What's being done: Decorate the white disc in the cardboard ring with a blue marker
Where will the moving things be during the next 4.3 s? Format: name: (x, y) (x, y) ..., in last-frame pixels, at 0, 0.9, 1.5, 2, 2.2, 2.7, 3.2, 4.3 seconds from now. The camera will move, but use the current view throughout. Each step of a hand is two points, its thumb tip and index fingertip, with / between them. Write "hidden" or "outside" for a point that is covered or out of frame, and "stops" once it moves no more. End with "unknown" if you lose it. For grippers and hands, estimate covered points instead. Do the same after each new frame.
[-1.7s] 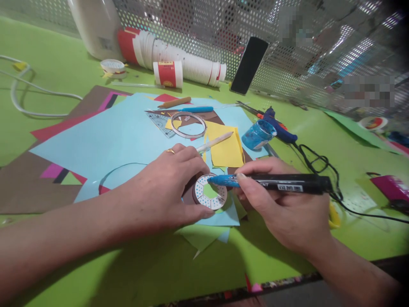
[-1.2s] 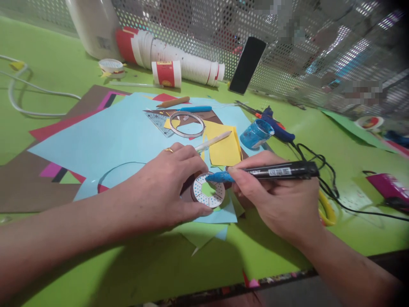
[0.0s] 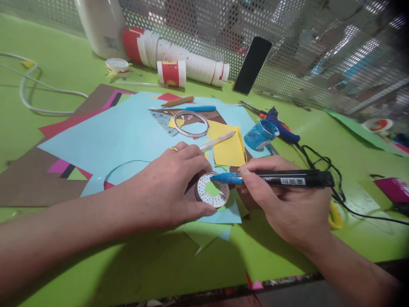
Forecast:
black marker with blue tip: (273, 178) (312, 177) (285, 182) (275, 176) (272, 177) (270, 177) (269, 185) (277, 180)
right hand: (239, 173)/(241, 176) (258, 167)/(257, 172) (246, 176)/(240, 176) (244, 179)/(238, 176) (243, 179)/(236, 177) (240, 179)/(233, 178) (234, 183)/(232, 185) (241, 176)/(241, 178)

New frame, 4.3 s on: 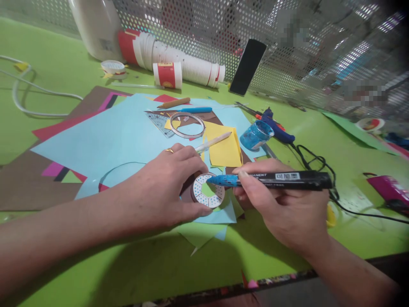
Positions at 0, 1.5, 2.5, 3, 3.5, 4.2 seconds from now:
black marker with blue tip: (270, 180) (262, 176) (315, 159) (302, 145) (291, 138) (294, 139)
cardboard ring with white dotted disc: (208, 191) (207, 190) (209, 189) (202, 165) (199, 158) (203, 157)
left hand: (205, 203)/(205, 182) (206, 204)/(203, 181) (209, 207)/(214, 177) (203, 181)/(204, 151) (201, 176)/(201, 141) (201, 174)/(204, 138)
right hand: (236, 177)/(236, 178) (234, 174)/(238, 180) (299, 147)/(289, 147) (295, 131)/(293, 119) (293, 133)/(291, 119) (297, 134)/(293, 117)

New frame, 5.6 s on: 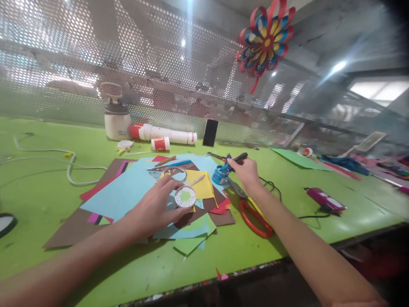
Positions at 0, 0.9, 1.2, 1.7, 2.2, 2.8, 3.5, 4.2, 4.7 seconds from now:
cardboard ring with white dotted disc: (185, 197) (184, 190) (189, 192) (189, 195) (185, 192) (184, 185) (186, 194) (186, 198) (187, 199)
left hand: (189, 206)/(185, 190) (183, 199)/(185, 180) (185, 203)/(190, 175) (188, 206)/(189, 175) (189, 204)/(189, 172) (183, 197)/(183, 170) (190, 205)/(189, 184) (192, 210)/(185, 190) (193, 215)/(185, 188)
right hand: (229, 156)/(230, 155) (232, 169)/(227, 167) (201, 190)/(195, 192) (197, 192)/(194, 197) (193, 190)/(192, 195) (200, 188)/(195, 197) (195, 191)/(192, 196) stops

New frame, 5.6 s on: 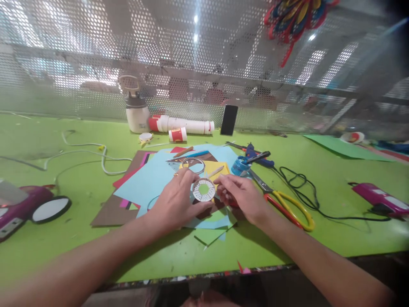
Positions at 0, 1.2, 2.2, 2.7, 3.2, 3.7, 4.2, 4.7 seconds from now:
right hand: (218, 177)/(215, 187) (212, 188)/(211, 194) (214, 186)/(213, 194) stops

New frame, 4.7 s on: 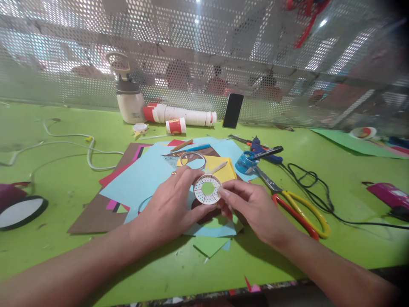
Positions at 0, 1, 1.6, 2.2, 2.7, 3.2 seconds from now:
right hand: (217, 190)/(217, 200) (221, 186)/(219, 198) (220, 185)/(215, 191) (223, 179)/(217, 189) (220, 187)/(214, 191) (213, 192)/(214, 195)

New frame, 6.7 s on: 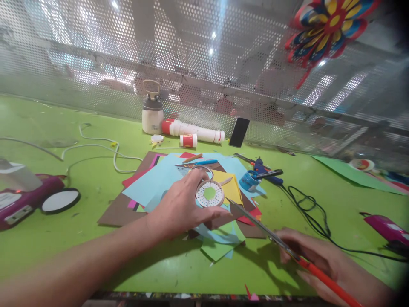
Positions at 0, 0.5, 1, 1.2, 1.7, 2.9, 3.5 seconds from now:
scissors with red and yellow handles: (291, 252) (291, 256) (289, 252) (289, 254) (285, 253) (280, 257) (277, 253)
left hand: (226, 211)/(208, 186) (229, 218)/(215, 185) (226, 213)/(218, 184) (227, 215)/(218, 185) (225, 213)/(220, 186) (224, 213)/(219, 185) (222, 211)/(223, 183)
right hand: (290, 267)/(272, 239) (290, 272)/(269, 241) (286, 265)/(270, 240) (283, 264)/(266, 241) (284, 268)/(267, 243) (279, 269)/(265, 241) (295, 273)/(270, 244)

